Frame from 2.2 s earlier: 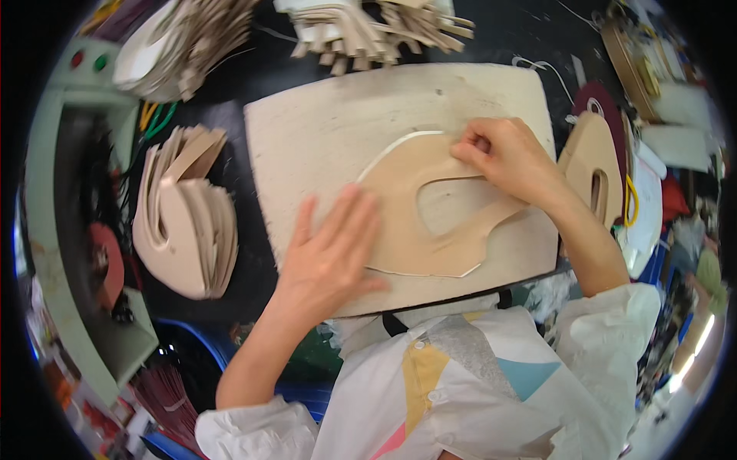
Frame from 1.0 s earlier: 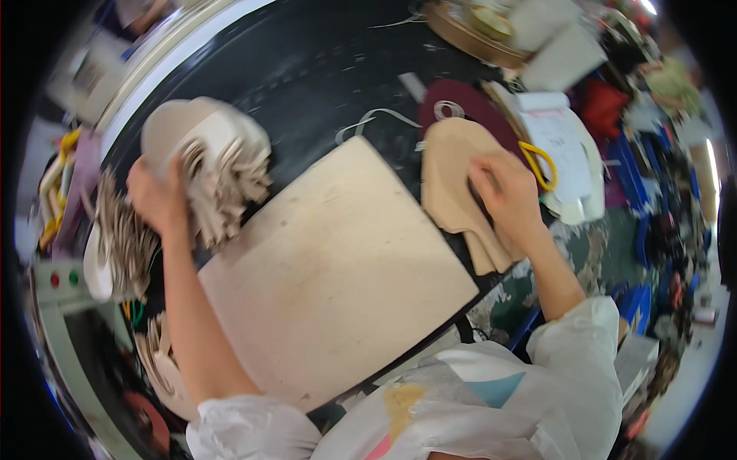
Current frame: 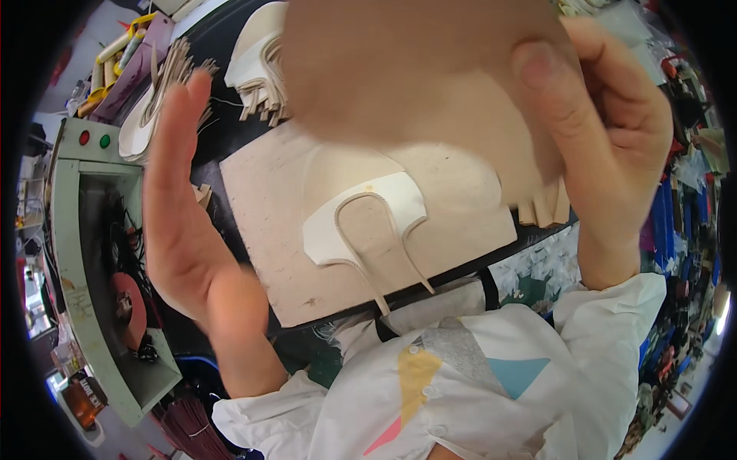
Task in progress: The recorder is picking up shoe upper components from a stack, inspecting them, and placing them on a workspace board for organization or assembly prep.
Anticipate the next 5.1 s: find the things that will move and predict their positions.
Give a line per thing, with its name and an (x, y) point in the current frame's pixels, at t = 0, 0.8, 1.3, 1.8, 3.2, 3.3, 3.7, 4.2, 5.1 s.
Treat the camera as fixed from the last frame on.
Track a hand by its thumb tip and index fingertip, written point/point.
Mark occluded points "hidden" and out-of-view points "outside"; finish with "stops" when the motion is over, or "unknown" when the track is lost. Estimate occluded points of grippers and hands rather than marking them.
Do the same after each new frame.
tan U-shaped shoe upper: (432, 86) (360, 201) (362, 201) (371, 184) (327, 202) (322, 191) (170, 267) stops
cream and white shoe lining: hidden hidden hidden hidden hidden hidden (265, 42) (280, 34) (361, 190)
tan U-shaped shoe upper: hidden (512, 122) (512, 122) (512, 122) (512, 122) (512, 122) (512, 122) (522, 119) (537, 86)
left hand: (240, 240)/(189, 111) (322, 213)/(319, 199) (323, 209)/(320, 198) (335, 210)/(349, 172) (349, 261)/(338, 214) (318, 242)/(327, 206) (168, 305)/(151, 303) (261, 61)/(240, 55) (303, 223)/(297, 206)
right hand: (544, 72)/(531, 27) (376, 175)/(390, 172) (373, 172)/(389, 171) (409, 187)/(412, 185) (396, 166)/(416, 159) (409, 148)/(421, 151) (417, 146)/(425, 150) (532, 113)/(538, 102) (574, 93)/(570, 77)

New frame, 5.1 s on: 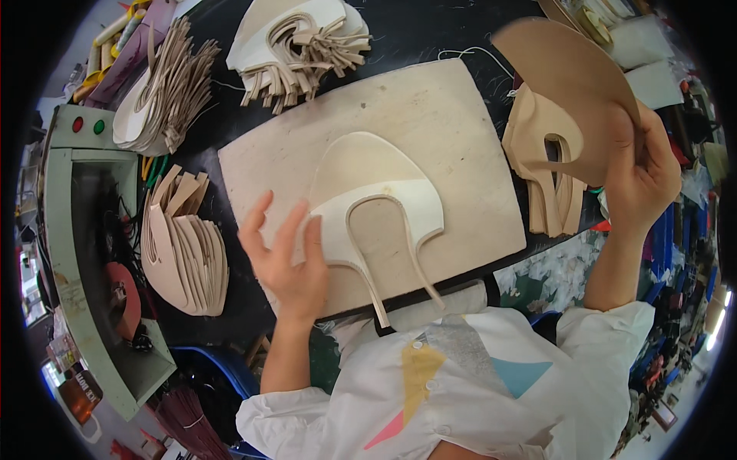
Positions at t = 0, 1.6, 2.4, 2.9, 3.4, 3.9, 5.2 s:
tan U-shaped shoe upper: (576, 98) (382, 189) (355, 201) (335, 212) (167, 267) (154, 250) (164, 283)
left hand: (306, 219)/(300, 201) (351, 202)/(373, 171) (337, 211)/(327, 185) (382, 287)/(368, 230) (144, 294)/(137, 286) (198, 247)/(149, 229) (206, 254)/(173, 243)
right hand: (612, 111)/(609, 94) (415, 189)/(422, 185) (504, 135)/(513, 131) (425, 200)/(442, 192) (441, 178)/(459, 183) (444, 179)/(460, 186) (261, 188)/(255, 172)

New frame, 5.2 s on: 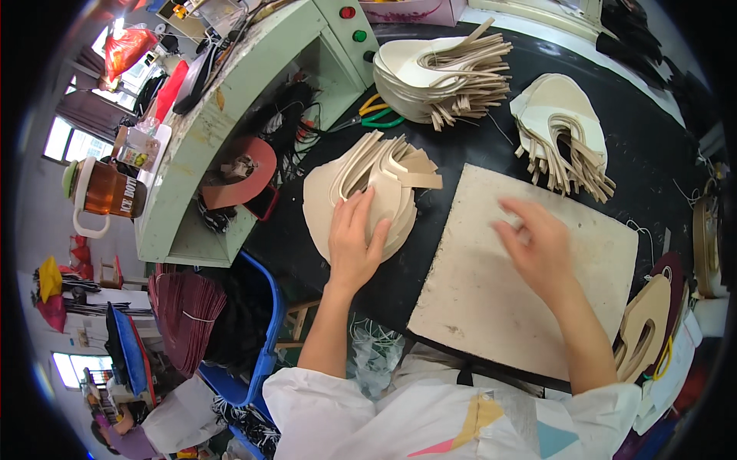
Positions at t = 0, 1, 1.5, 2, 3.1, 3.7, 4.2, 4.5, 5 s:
tan U-shaped shoe upper: (334, 207) (354, 197) stops
cream and white shoe lining: (558, 107) (558, 107) (574, 102) (567, 242) (587, 291) (587, 291) (587, 291) hidden hidden
tan U-shaped shoe upper: (648, 313) (648, 313) (656, 313) (647, 313) (668, 298) (649, 224) (582, 297) (545, 282) (546, 275)
tan U-shaped shoe upper: hidden hidden hidden hidden (636, 284) (654, 315) (659, 304) stops
left hand: (391, 221)/(372, 186) (519, 138)/(516, 113) (546, 104)/(543, 89) (513, 214)/(513, 194) (659, 282)/(673, 293) (646, 251)/(653, 234) (554, 272)/(561, 243) (509, 278)/(518, 267) (509, 271)/(516, 259)
right hand: (503, 224)/(509, 210) (548, 272)/(552, 258) (653, 333)/(658, 329) (663, 325)/(669, 317) (660, 319)/(675, 306) (675, 302)/(711, 277) (602, 281)/(596, 281) (559, 276)/(564, 280) (560, 268)/(566, 277)

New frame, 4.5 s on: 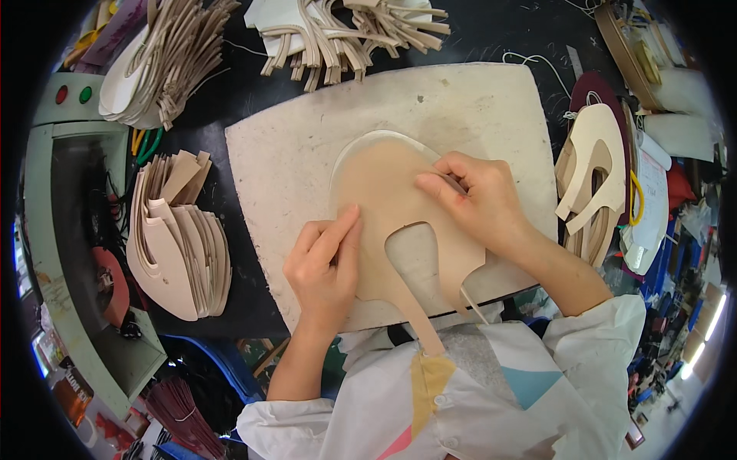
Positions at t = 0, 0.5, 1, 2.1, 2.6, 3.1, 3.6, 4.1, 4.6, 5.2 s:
tan U-shaped shoe upper: (397, 209) (393, 199) (414, 197) (369, 190) (320, 198) (160, 266) (158, 265) stops
cream and white shoe lining: outside outside outside outside outside outside outside hidden (476, 245) hidden
tan U-shaped shoe upper: (597, 138) (597, 138) (597, 138) (597, 138) (597, 138) (597, 138) (602, 138) (597, 124) (557, 50) (393, 266)
left hand: (353, 225)/(353, 207) (348, 217)/(346, 199) (366, 215)/(402, 176) (404, 245)/(400, 204) (310, 255)/(303, 225) (151, 235)/(122, 229) outside unknown
right hand: (421, 182)/(436, 178) (417, 171)/(437, 172) (450, 208)/(448, 198) (479, 190)/(500, 188) (490, 174)/(500, 179) (478, 179)/(486, 178) (623, 168)/(624, 166) (624, 147)/(631, 144) (536, 173)/(571, 133) (489, 331)/(531, 267)

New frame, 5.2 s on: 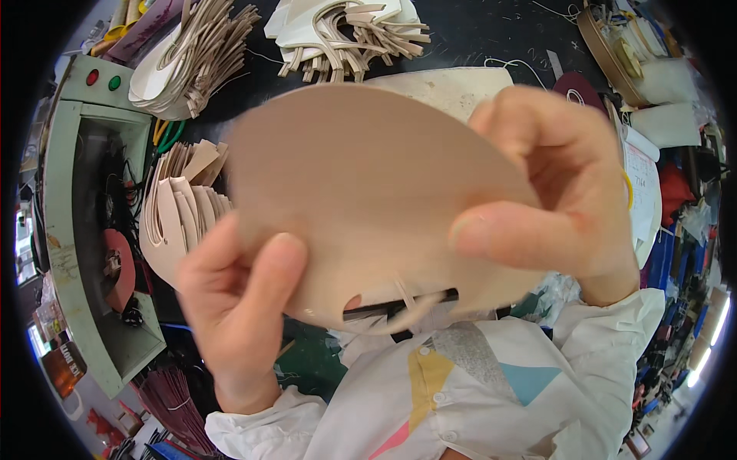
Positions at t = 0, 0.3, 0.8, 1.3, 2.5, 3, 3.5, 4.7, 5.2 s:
tan U-shaped shoe upper: (380, 213) (384, 187) (380, 182) (393, 177) (372, 172) (362, 186) (358, 182) hidden hidden
left hand: (272, 232)/(275, 183) (346, 204)/(344, 183) (341, 197)/(339, 184) (368, 201)/(387, 168) (405, 244)/(391, 197) (455, 271)/(439, 199) (362, 244)/(370, 212) (301, 20)/(287, 4) (189, 26)/(163, 13)
right hand: (453, 231)/(481, 178) (413, 165)/(424, 166) (411, 158)/(424, 162) (423, 185)/(428, 175) (461, 175)/(480, 171) (448, 182)/(466, 176) (456, 175)/(466, 176) (571, 162)/(576, 157) (588, 158)/(597, 150)

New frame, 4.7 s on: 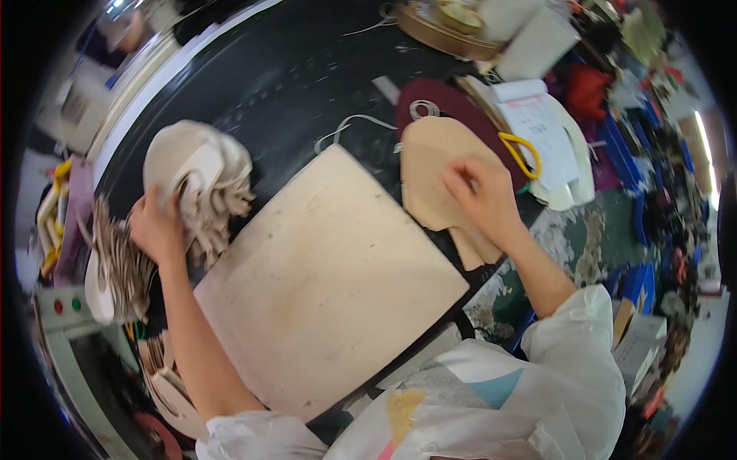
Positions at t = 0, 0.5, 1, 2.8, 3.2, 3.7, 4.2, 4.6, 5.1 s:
cream and white shoe lining: (182, 155) (117, 207) (313, 317) hidden hidden hidden hidden hidden hidden
tan U-shaped shoe upper: (438, 161) (458, 146) (401, 159) (321, 297) (328, 295) (306, 290) (289, 307) (292, 302) (164, 380)
left hand: (173, 192)/(156, 183) (102, 299)/(81, 290) (256, 350)/(211, 320) (302, 316)/(299, 291) (305, 320)/(315, 285) (296, 319)/(280, 292) (369, 355)/(326, 312) (389, 340)/(344, 296) (181, 414)/(168, 401)
right hand: (446, 185)/(450, 176) (469, 159)/(474, 144) (455, 180)/(443, 146) (321, 278)/(327, 265) (372, 298)/(377, 293) (387, 190)/(392, 181) (348, 268)/(358, 259) (356, 259)/(362, 253) (364, 237)/(370, 238)

